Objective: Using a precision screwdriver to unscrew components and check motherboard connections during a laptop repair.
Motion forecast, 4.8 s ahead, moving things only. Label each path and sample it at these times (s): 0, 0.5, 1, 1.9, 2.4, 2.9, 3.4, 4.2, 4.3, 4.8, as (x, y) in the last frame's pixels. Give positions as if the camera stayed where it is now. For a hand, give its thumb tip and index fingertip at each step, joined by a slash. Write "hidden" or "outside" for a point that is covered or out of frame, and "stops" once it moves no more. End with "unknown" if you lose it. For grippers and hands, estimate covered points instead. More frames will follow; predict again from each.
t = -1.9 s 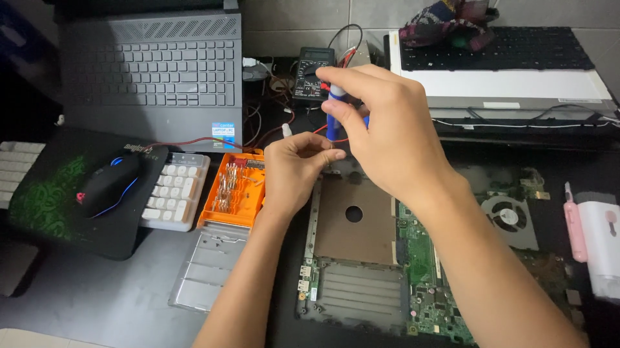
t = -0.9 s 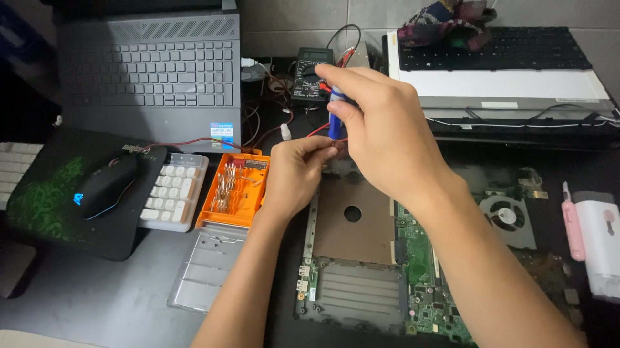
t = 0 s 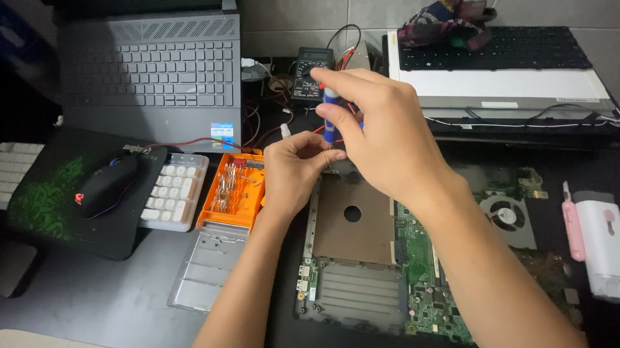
blue precision screwdriver with grey cap: (329, 121) (335, 120) (322, 118) (310, 110) (301, 112) (304, 111) (313, 118) (312, 121) (312, 122) (316, 126)
left hand: (344, 152)/(332, 152) (338, 150)/(337, 147) (340, 147)/(328, 149) (351, 145)/(340, 140) (349, 144)/(339, 139) (343, 142)/(336, 136) (330, 148)/(335, 147) (318, 148)/(328, 158) (317, 147)/(329, 158) (320, 154)/(328, 161)
right hand: (323, 106)/(312, 73) (329, 100)/(318, 62) (346, 85)/(332, 60) (352, 182)/(353, 162) (354, 173)/(354, 164) (385, 163)/(389, 164) (337, 110)/(333, 86) (308, 92)/(292, 73) (307, 93)/(293, 73) (296, 97)/(296, 86)

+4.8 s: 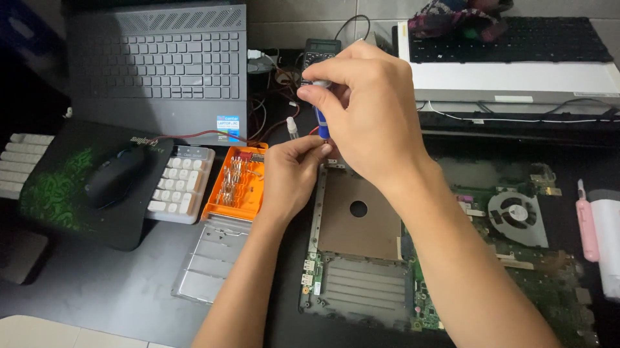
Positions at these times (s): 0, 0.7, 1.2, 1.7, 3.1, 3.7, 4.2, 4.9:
blue precision screwdriver with grey cap: (323, 118) (321, 118) (324, 117) (325, 117) (314, 110) (296, 105) (290, 105) (307, 110)
left hand: (327, 147)/(335, 154) (339, 147)/(329, 147) (336, 147)/(328, 147) (335, 147)/(329, 146) (330, 144)/(320, 147) (336, 141)/(324, 136) (333, 140)/(323, 136) (332, 142)/(328, 137)
right hand: (302, 88)/(303, 77) (301, 95)/(301, 78) (303, 99)/(303, 69) (307, 100)/(304, 64) (324, 75)/(314, 69) (341, 177)/(341, 159) (357, 163)/(355, 163) (364, 116)/(356, 109)

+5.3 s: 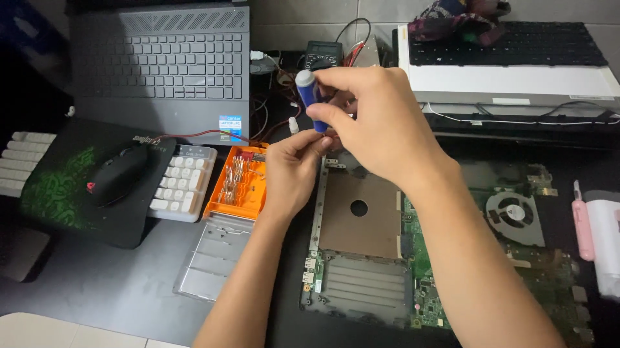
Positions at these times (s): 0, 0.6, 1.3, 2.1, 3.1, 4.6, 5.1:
blue precision screwdriver with grey cap: (315, 109) (324, 114) (325, 116) (323, 119) (325, 117) (329, 114) (330, 115)
left hand: (328, 140)/(336, 133) (328, 141)/(339, 146) (328, 142)/(339, 148) (340, 145)/(330, 144) (334, 145)/(328, 145) (331, 146)/(333, 144) (333, 147)/(338, 142)
right hand: (311, 110)/(308, 90) (312, 100)/(314, 87) (304, 106)/(321, 101) (300, 106)/(307, 87) (312, 99)/(307, 70) (316, 94)/(308, 63) (317, 102)/(310, 64)

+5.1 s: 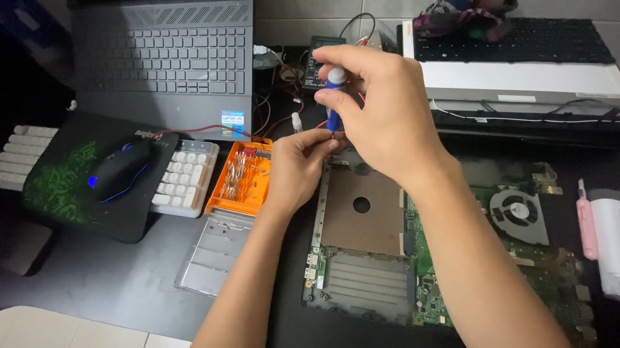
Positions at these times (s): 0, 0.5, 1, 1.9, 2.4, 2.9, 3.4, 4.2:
blue precision screwdriver with grey cap: (334, 110) (319, 106) (300, 97) (307, 103) (325, 111) (359, 110) (568, 159) outside
left hand: (336, 143)/(342, 138) (337, 141)/(329, 144) (339, 133)/(329, 130) (342, 135)/(339, 132) (338, 137)/(346, 128) (367, 154)/(373, 162) (423, 202)/(431, 199) (440, 232)/(445, 216)
right hand: (321, 96)/(314, 57) (336, 75)/(324, 65) (347, 163)/(346, 148) (367, 153)/(363, 149) (379, 160)/(381, 156) (354, 106)/(349, 89) (565, 131)/(557, 100) outside

